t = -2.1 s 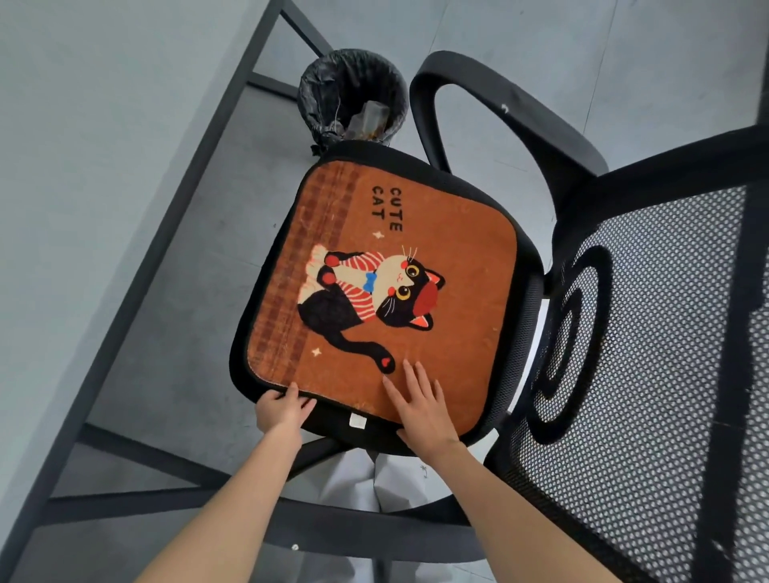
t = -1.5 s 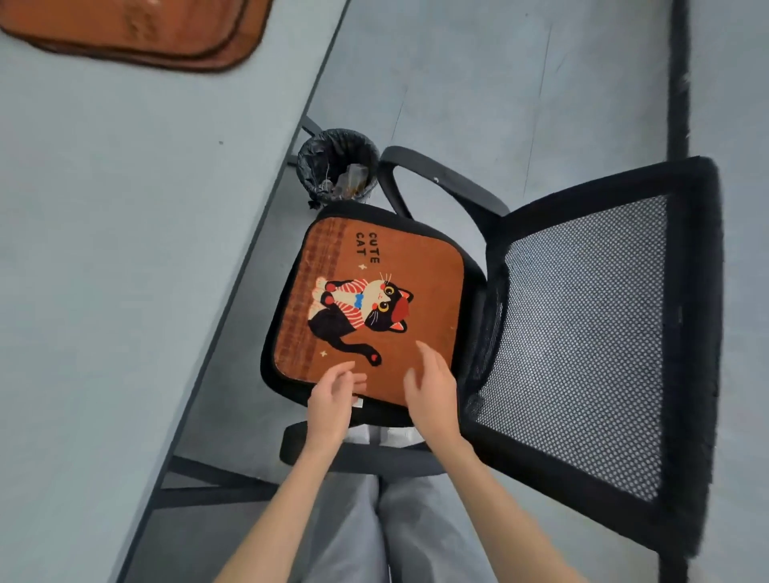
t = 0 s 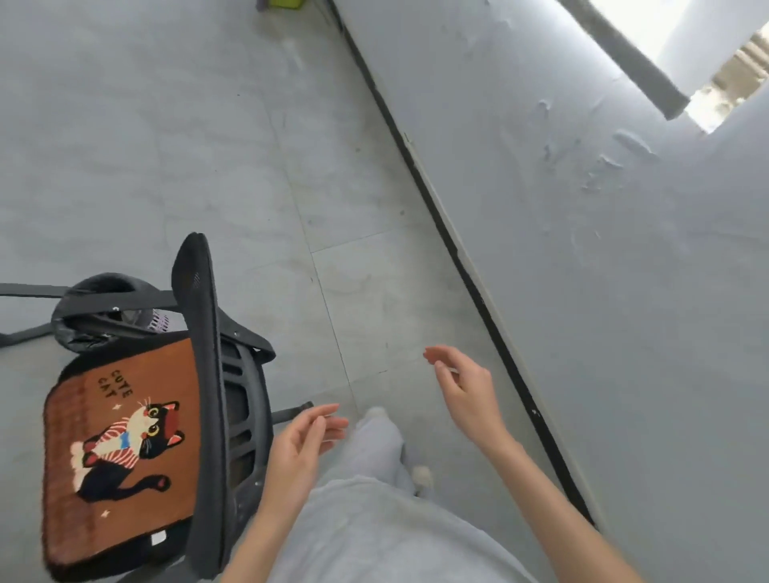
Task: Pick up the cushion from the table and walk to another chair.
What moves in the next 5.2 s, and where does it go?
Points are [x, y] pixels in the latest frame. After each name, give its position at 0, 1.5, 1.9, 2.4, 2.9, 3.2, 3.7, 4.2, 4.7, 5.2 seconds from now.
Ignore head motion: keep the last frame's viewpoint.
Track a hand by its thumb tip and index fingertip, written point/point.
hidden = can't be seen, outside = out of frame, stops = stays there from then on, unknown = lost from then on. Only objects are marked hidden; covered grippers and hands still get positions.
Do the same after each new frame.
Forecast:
left hand: [321, 417]/[342, 408] [48, 41]/[42, 25] outside outside outside outside outside outside outside outside
right hand: [439, 363]/[424, 352] [92, 2]/[83, 7] outside outside outside outside outside outside outside outside

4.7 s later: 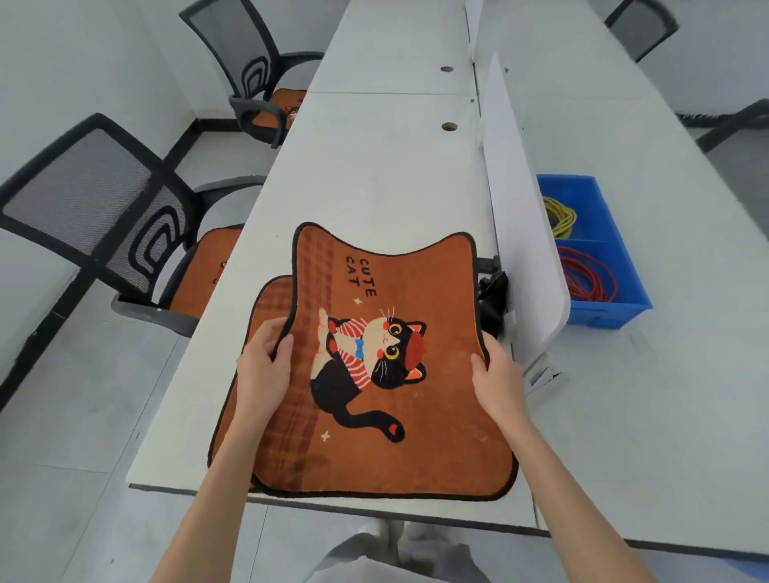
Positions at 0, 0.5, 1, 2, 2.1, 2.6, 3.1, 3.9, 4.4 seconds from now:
orange cat cushion: [382, 367] [574, 423] outside outside outside outside outside outside [728, 296]
left hand: [291, 329]/[287, 315] [441, 322]/[456, 318] outside outside outside outside outside outside outside/[752, 334]
right hand: [475, 349]/[472, 324] outside outside outside outside outside outside outside [731, 250]/[697, 242]

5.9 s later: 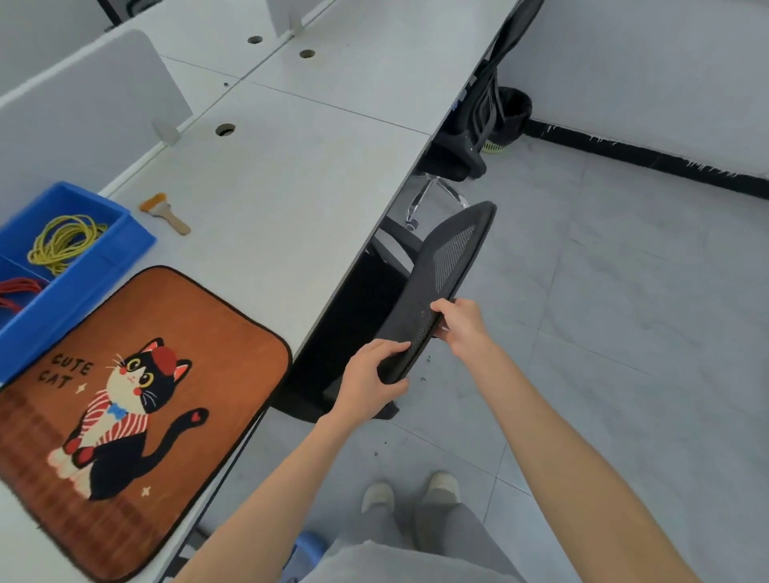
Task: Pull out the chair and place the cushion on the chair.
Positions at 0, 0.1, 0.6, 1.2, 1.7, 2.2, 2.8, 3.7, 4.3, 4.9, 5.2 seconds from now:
orange cat cushion: [132, 415] [132, 415] [132, 415] [132, 415] [132, 415] [132, 415] [160, 406] [417, 364] [416, 391] [413, 394] [392, 386]
black mesh office chair: [402, 313] [403, 328] [443, 376] [490, 419] [501, 421] stops
left hand: [409, 378]/[411, 346] [423, 396]/[424, 362] [540, 472]/[529, 427] [665, 566]/[642, 508] [512, 519]/[514, 494] [124, 523]/[130, 500] [28, 500]/[27, 503] [367, 337]/[368, 331] [364, 355]/[363, 351] [375, 416]/[375, 401] [398, 392]/[402, 379]
right hand: [430, 309]/[434, 306] [443, 323]/[445, 319] [540, 376]/[542, 377] [643, 446]/[645, 449] [625, 412]/[605, 386] [257, 388]/[251, 377] [240, 327]/[258, 318] [466, 389]/[478, 374] [468, 432]/[480, 420] [427, 442]/[436, 425] [436, 398]/[447, 378]

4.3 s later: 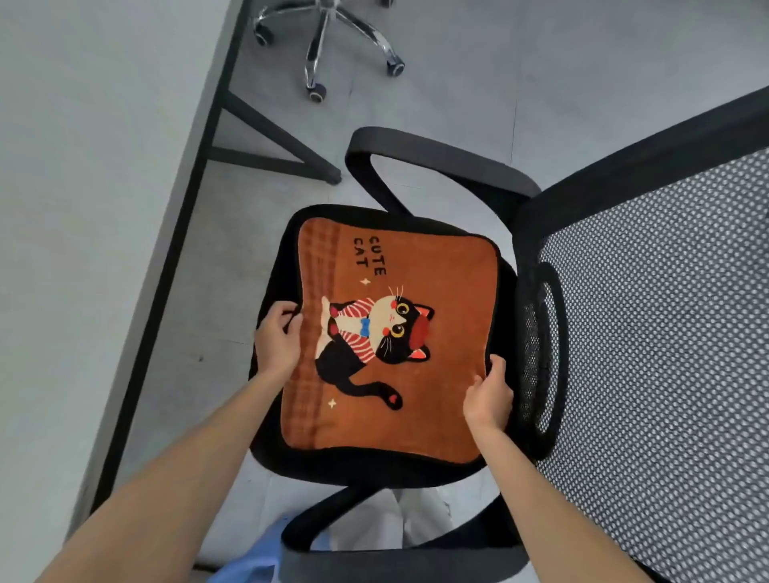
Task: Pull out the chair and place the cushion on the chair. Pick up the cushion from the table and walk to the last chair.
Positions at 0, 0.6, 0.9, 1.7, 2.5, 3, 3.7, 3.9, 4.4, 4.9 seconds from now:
orange cat cushion: [390, 337] [385, 337] [353, 334] stops
left hand: [296, 314]/[293, 306] [342, 396]/[336, 370] [372, 375]/[372, 346] unknown
right hand: [483, 382]/[494, 357] [427, 409]/[431, 378] [447, 376]/[455, 330] outside unknown

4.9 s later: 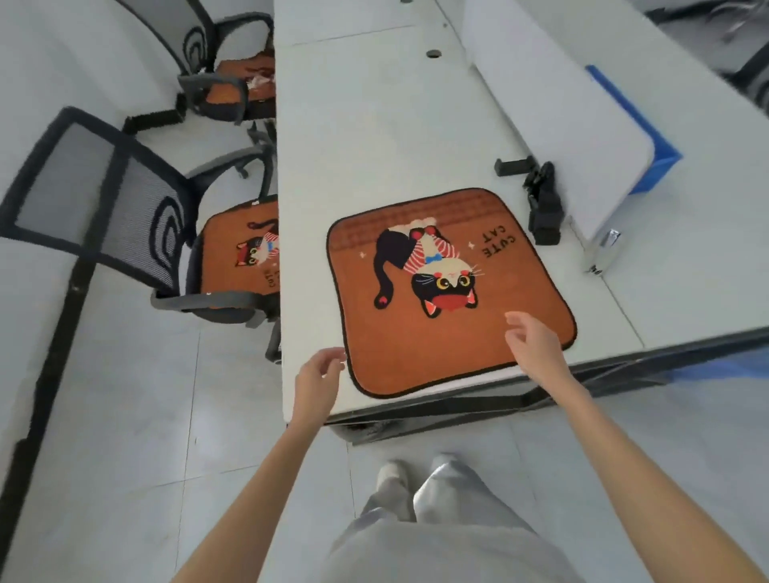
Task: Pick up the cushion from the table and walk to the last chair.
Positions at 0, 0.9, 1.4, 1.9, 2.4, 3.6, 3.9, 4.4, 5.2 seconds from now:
orange cat cushion: [445, 288] [433, 288] [554, 333] outside outside outside outside outside outside
left hand: [334, 361]/[346, 352] [347, 265]/[339, 264] [501, 274]/[513, 275] outside outside outside outside outside outside
right hand: [506, 331]/[504, 312] [525, 298]/[526, 295] [626, 435]/[627, 413] outside outside outside outside outside outside

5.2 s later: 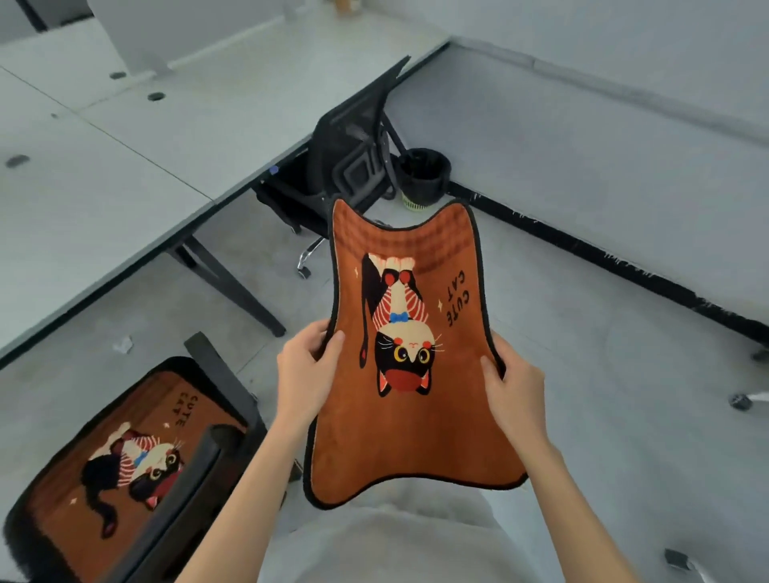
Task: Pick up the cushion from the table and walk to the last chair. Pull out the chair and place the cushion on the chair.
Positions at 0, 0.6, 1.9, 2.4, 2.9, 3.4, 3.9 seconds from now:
orange cat cushion: [408, 355] [317, 200] [218, 157] [205, 160] stops
black mesh office chair: [339, 162] [339, 162] [339, 162] [339, 162] [367, 120] [366, 130] [380, 149]
left hand: [341, 327]/[349, 317] [272, 172]/[269, 170] [205, 165]/[169, 153] [281, 97]/[287, 97] [352, 103]/[351, 99] [366, 120]/[368, 113] [406, 150]/[408, 143]
right hand: [484, 353]/[477, 325] [351, 149]/[337, 138] [267, 110]/[269, 103] [335, 74]/[336, 69] [369, 86]/[374, 99] [388, 99]/[386, 93] [428, 124]/[425, 119]

